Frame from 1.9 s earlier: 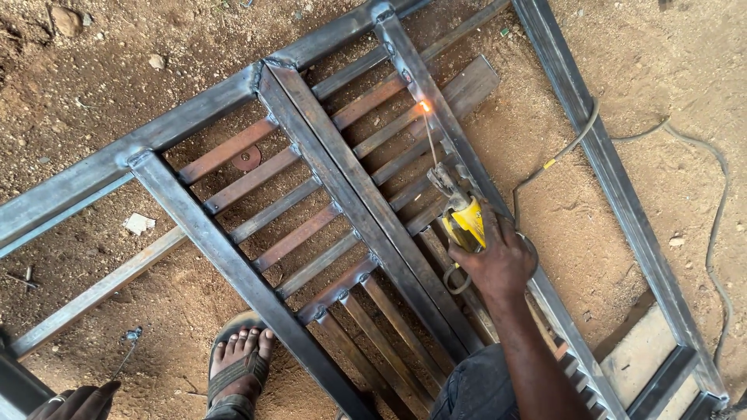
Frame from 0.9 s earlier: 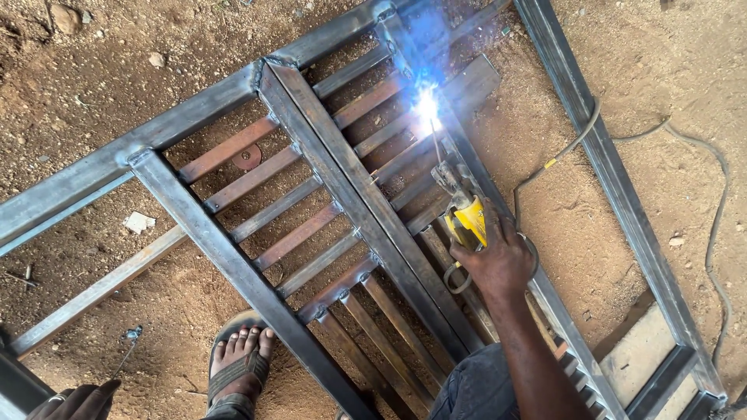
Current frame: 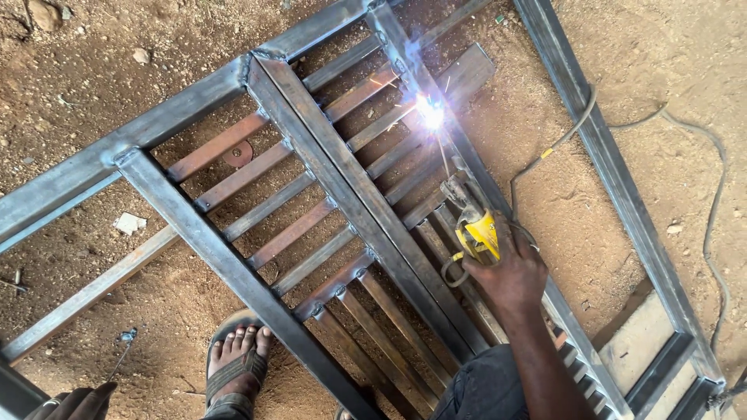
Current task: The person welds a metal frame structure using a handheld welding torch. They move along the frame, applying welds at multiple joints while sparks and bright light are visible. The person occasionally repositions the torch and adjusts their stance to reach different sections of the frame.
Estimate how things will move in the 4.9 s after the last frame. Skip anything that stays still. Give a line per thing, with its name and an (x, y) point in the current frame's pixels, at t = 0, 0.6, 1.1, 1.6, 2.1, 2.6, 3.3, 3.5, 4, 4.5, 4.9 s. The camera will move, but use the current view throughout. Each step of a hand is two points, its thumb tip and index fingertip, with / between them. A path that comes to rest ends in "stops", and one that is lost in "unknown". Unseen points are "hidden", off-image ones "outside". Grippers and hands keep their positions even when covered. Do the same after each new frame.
yellow welding electrode holder: (476, 228) (475, 225) (473, 227) (474, 227) (472, 228) (474, 228) (474, 228) (477, 227) (494, 250) stops
right hand: (461, 257)/(498, 212) (465, 258)/(498, 211) (463, 261)/(495, 215) (463, 262)/(495, 215) (464, 257)/(493, 215) (463, 258)/(495, 213) (463, 260)/(496, 213) (467, 252)/(498, 212) (483, 286)/(517, 242) (481, 271)/(513, 234) (479, 274)/(511, 232)

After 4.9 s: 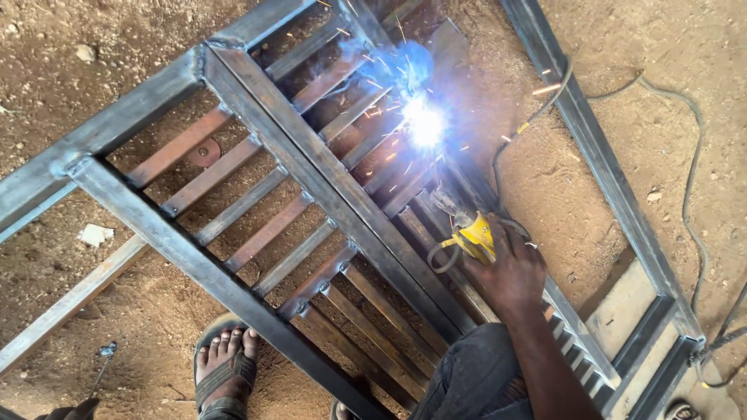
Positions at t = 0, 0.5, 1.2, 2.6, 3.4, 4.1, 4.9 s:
yellow welding electrode holder: (473, 232) (477, 233) (472, 232) (476, 232) (467, 225) (469, 223) (488, 242)
right hand: (464, 260)/(493, 216) (469, 260)/(497, 215) (467, 262)/(493, 217) (467, 258)/(495, 216) (458, 260)/(488, 211) (461, 248)/(488, 208) (476, 278)/(511, 233)

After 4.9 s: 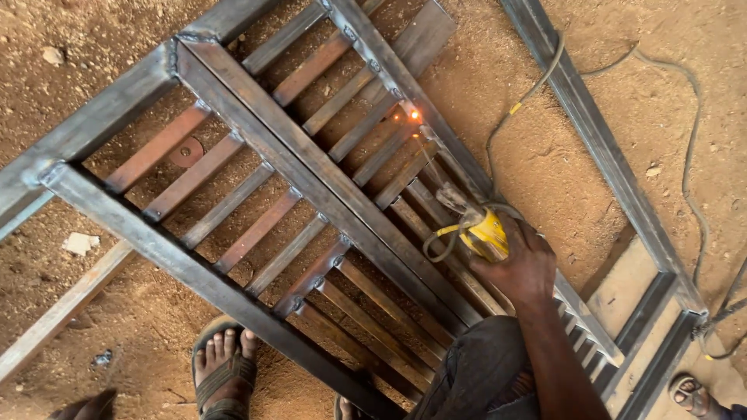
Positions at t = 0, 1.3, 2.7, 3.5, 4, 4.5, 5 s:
left hand: (255, 330)/(231, 324) (146, 378)/(145, 370) (249, 335)/(227, 329) stops

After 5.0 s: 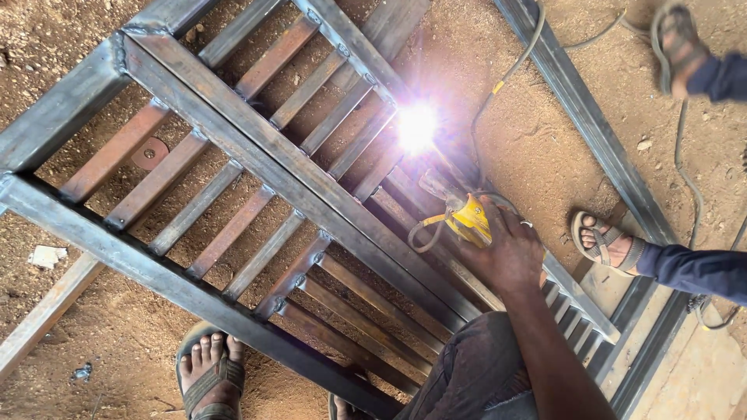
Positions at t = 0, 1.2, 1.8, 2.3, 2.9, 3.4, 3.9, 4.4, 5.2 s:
yellow welding electrode holder: (467, 215) (470, 216) (467, 215) (469, 216) (467, 215) (470, 215) (469, 212) (469, 214) (526, 202)
right hand: (450, 244)/(485, 198) (463, 249)/(490, 201) (461, 247)/(484, 199) (460, 238)/(485, 198) (457, 242)/(484, 198) (462, 243)/(488, 198) (461, 243)/(486, 198) (460, 247)/(488, 199) (501, 211)/(537, 188)

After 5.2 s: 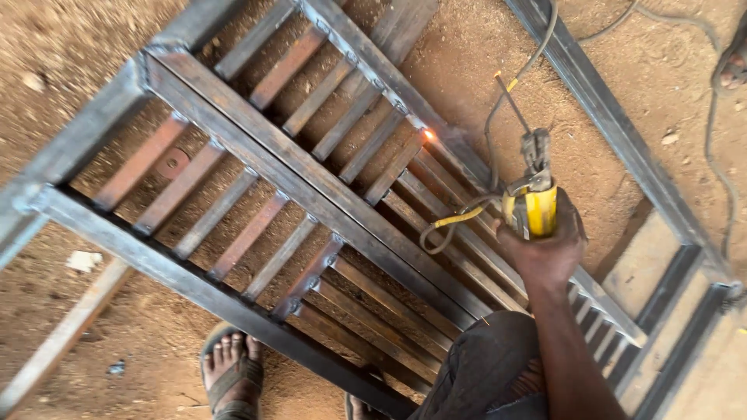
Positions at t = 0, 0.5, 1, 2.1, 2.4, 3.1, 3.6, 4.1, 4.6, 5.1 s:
yellow welding electrode holder: (536, 201) (574, 233) (594, 348) (484, 236) (474, 231) (470, 225) (470, 225) (466, 230) stops
thin spare welding rod: hidden hidden outside outside (398, 400) (402, 400) (406, 405) (408, 409) (405, 412) (400, 408)
left hand: (257, 336)/(238, 329) (264, 360)/(254, 348) outside/(293, 417) outside outside outside outside outside outside outside
right hand: (510, 211)/(546, 187) (544, 266)/(559, 234) (546, 377)/(566, 334) (451, 261)/(491, 225) (441, 252)/(481, 216) (437, 247)/(469, 214) (438, 249)/(475, 215) (435, 255)/(469, 220) (432, 261)/(470, 228) (435, 257)/(464, 223)

